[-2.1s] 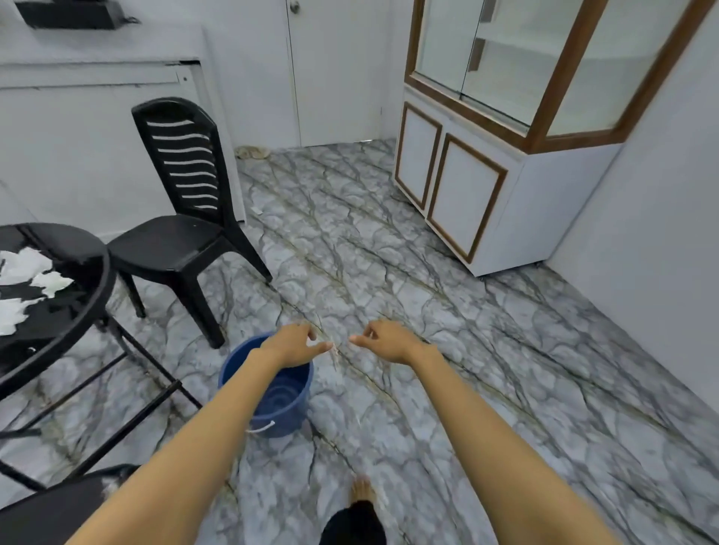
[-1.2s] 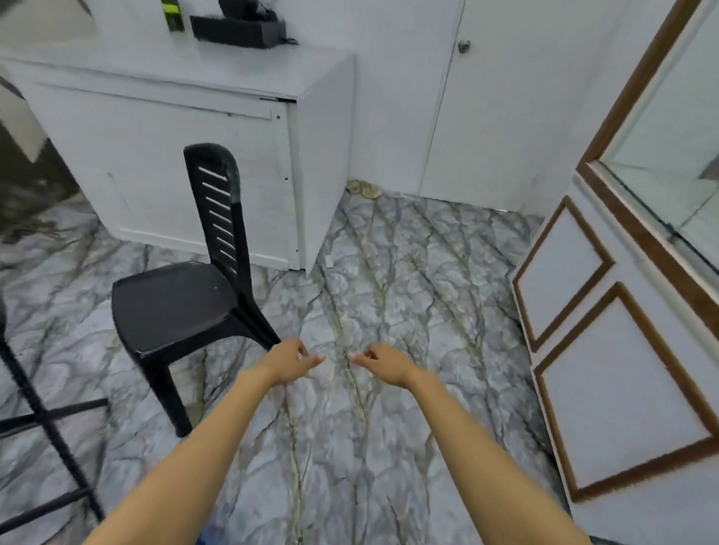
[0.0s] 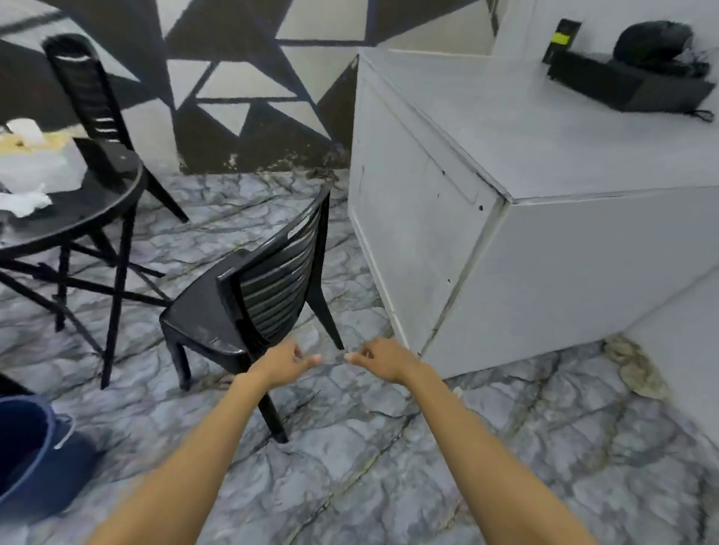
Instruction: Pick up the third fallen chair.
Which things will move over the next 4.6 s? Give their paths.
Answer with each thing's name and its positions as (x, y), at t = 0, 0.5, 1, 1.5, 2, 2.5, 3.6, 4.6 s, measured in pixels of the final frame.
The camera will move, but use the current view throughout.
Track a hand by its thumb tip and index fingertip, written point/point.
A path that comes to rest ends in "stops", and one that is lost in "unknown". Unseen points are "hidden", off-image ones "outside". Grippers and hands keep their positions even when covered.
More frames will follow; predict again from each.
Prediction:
black plastic chair: (256, 303) (256, 303) (256, 303) (256, 302) (252, 293) (239, 288) (234, 276) (210, 324)
left hand: (322, 355)/(300, 356) (324, 339)/(304, 354) (270, 277)/(239, 294) (247, 254)/(217, 265) (248, 240)/(229, 246) (219, 223)/(200, 220) (221, 214)/(210, 213) (331, 136)/(321, 136)
right hand: (344, 353)/(373, 370) (345, 312)/(353, 317) (347, 198)/(348, 197) (332, 178)/(319, 180) (320, 158)/(297, 167) (298, 165)/(290, 162) (288, 146)/(271, 152) (342, 137)/(347, 141)

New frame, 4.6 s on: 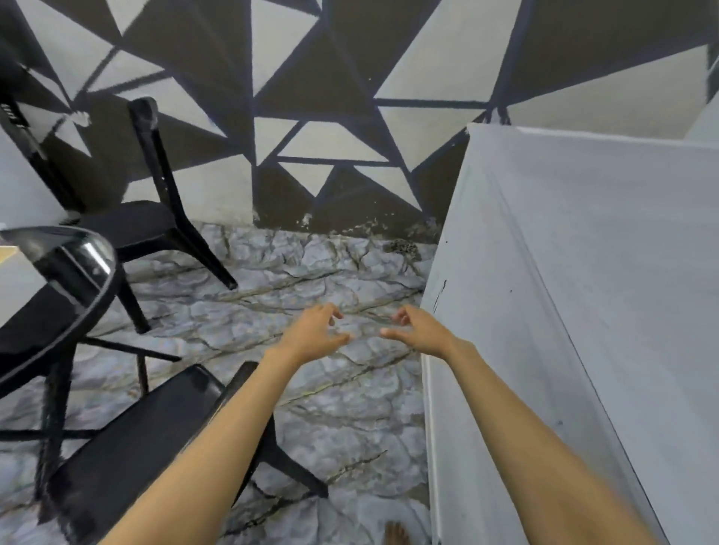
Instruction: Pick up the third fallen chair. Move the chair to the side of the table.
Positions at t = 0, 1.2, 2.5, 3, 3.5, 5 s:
black plastic chair: (152, 214) (152, 214) (152, 214) (146, 213) (148, 217) (182, 285)
left hand: (354, 331)/(341, 317) (273, 190)/(261, 196) (148, 115)/(144, 131) (152, 129)/(152, 133) (165, 108)/(157, 129) (210, 144)/(202, 140)
right hand: (378, 331)/(394, 322) (286, 185)/(293, 188) (160, 104)/(164, 110) (130, 97)/(121, 103) (130, 87)/(124, 102) (144, 109)/(127, 128)

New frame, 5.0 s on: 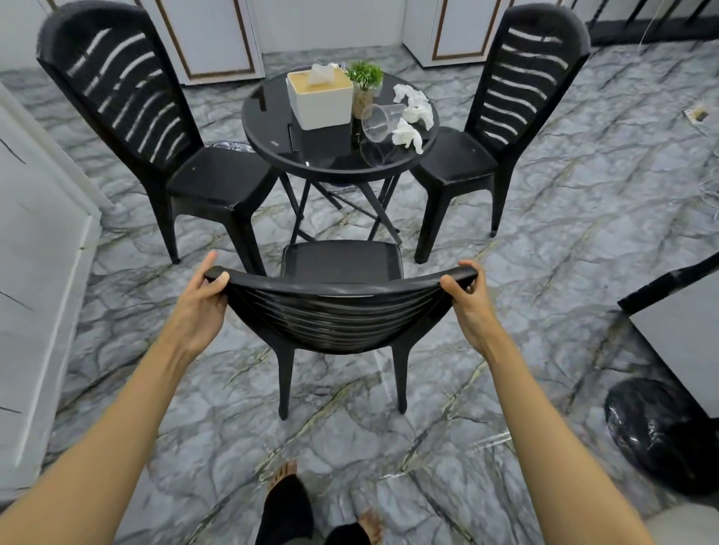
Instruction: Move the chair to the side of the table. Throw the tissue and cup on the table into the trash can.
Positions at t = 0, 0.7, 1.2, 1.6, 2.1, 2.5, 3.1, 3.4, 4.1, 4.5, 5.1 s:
black plastic chair: (340, 303) (333, 302) (309, 233) stops
left hand: (227, 277)/(225, 250) (217, 273)/(222, 254) (128, 241)/(133, 224) outside outside outside (13, 40)/(17, 50) (59, 10)/(63, 20) outside (235, 4)/(237, 8) (289, 26)/(299, 36)
right hand: (443, 278)/(454, 262) (423, 275)/(442, 251) (237, 207)/(258, 201) (40, 224)/(81, 211) outside/(40, 173) outside/(11, 119) (25, 44)/(57, 49) (71, 14)/(99, 23) outside/(213, 17) (236, 18)/(243, 41) (283, 33)/(281, 59)

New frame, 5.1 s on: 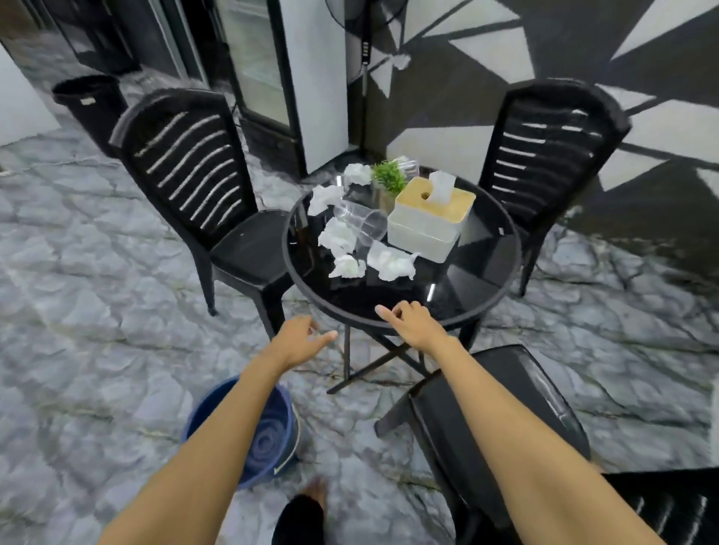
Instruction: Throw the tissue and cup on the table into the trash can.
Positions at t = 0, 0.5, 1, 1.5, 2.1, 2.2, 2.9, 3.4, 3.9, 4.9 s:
small crumpled white tissue: (347, 267) (347, 267) (342, 283) (233, 346) (230, 439) (233, 446) (218, 452) stops
crumpled white tissue: (391, 262) (391, 262) (385, 288) (287, 347) (255, 431) (257, 432) (277, 435) stops
crumpled white tissue: (338, 236) (338, 236) (338, 236) (338, 236) (338, 236) (338, 236) (338, 236) (338, 236) (343, 250) (213, 372)
clear plastic cup: (362, 220) (362, 220) (362, 220) (362, 220) (362, 220) (362, 220) (362, 220) (362, 220) (354, 218) (241, 378)
left hand: (336, 331)/(319, 335) (350, 273)/(356, 254) (327, 279)/(338, 278) (224, 348)/(229, 346) (229, 435)/(227, 430) (231, 438)/(228, 431) (246, 311)/(244, 298) (333, 249)/(324, 224) (343, 241)/(335, 226) (200, 373)/(203, 363)
right hand: (376, 307)/(391, 320) (378, 257)/(404, 250) (388, 293)/(395, 283) (286, 353)/(287, 345) (252, 439)/(258, 433) (250, 441)/(259, 433) (274, 307)/(283, 307) (346, 216)/(371, 199) (347, 216)/(367, 207) (230, 368)/(257, 369)

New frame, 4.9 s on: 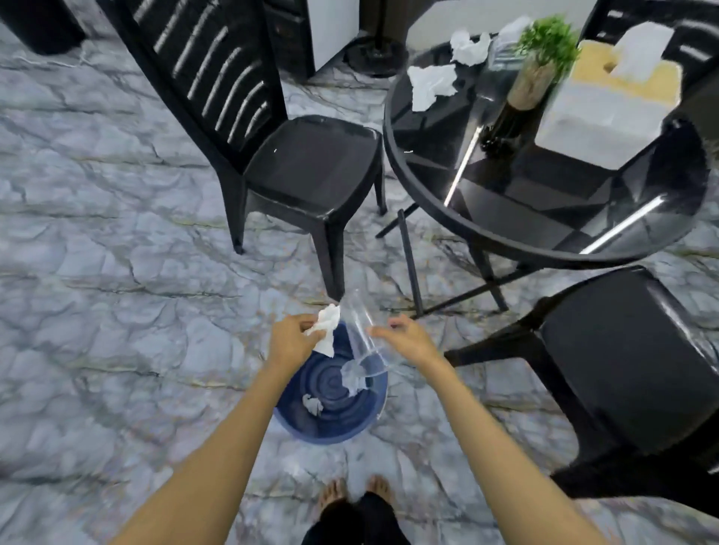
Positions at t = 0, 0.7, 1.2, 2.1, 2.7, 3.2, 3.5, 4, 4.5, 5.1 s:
crumpled white tissue: (326, 328) (313, 391) (313, 391) (313, 391) (313, 391) (313, 391) (313, 391) (313, 391) hidden hidden
crumpled white tissue: (431, 84) (431, 84) (431, 84) (425, 93) (411, 114) (369, 127) (315, 222) (297, 371) (314, 386) (314, 386)
crumpled white tissue: (470, 47) (470, 47) (470, 47) (465, 44) (444, 78) (423, 75) (381, 201) (344, 367) (357, 374) (357, 374)
clear plastic cup: (364, 333) (336, 393) stops
left hand: (322, 333)/(316, 319) (321, 368)/(310, 358) (393, 195)/(376, 178) (456, 58)/(431, 46) (436, 71)/(432, 65) (400, 74)/(393, 66) (334, 195)/(328, 186) (302, 361)/(289, 349) (325, 362)/(313, 349) (422, 120)/(400, 100)
right hand: (367, 326)/(385, 321) (343, 361)/(355, 362) (421, 181)/(425, 201) (469, 18)/outside (465, 46)/(456, 44) (441, 45)/(444, 43) (385, 190)/(387, 189) (334, 364)/(341, 354) (343, 361)/(353, 350) (446, 103)/(456, 99)

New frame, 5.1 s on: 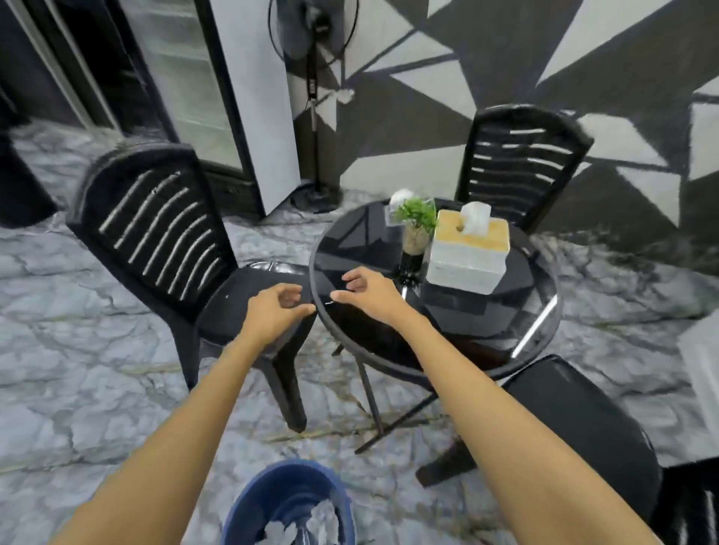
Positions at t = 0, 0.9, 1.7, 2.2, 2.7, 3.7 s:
crumpled white tissue: (402, 198) (402, 198) (389, 204) (341, 195) (278, 293) outside
clear plastic cup: (398, 214) (398, 214) (410, 206) (379, 167) (315, 264) (301, 530)
left hand: (316, 306)/(302, 289) (402, 181)/(391, 179) (385, 202)/(388, 199) (341, 190)/(335, 185) (277, 289)/(271, 282) (276, 534)/(271, 527)
right hand: (330, 294)/(343, 282) (429, 189)/(431, 178) (425, 204)/(421, 190) (396, 172)/(399, 153) (330, 267)/(335, 245) outside/(310, 544)

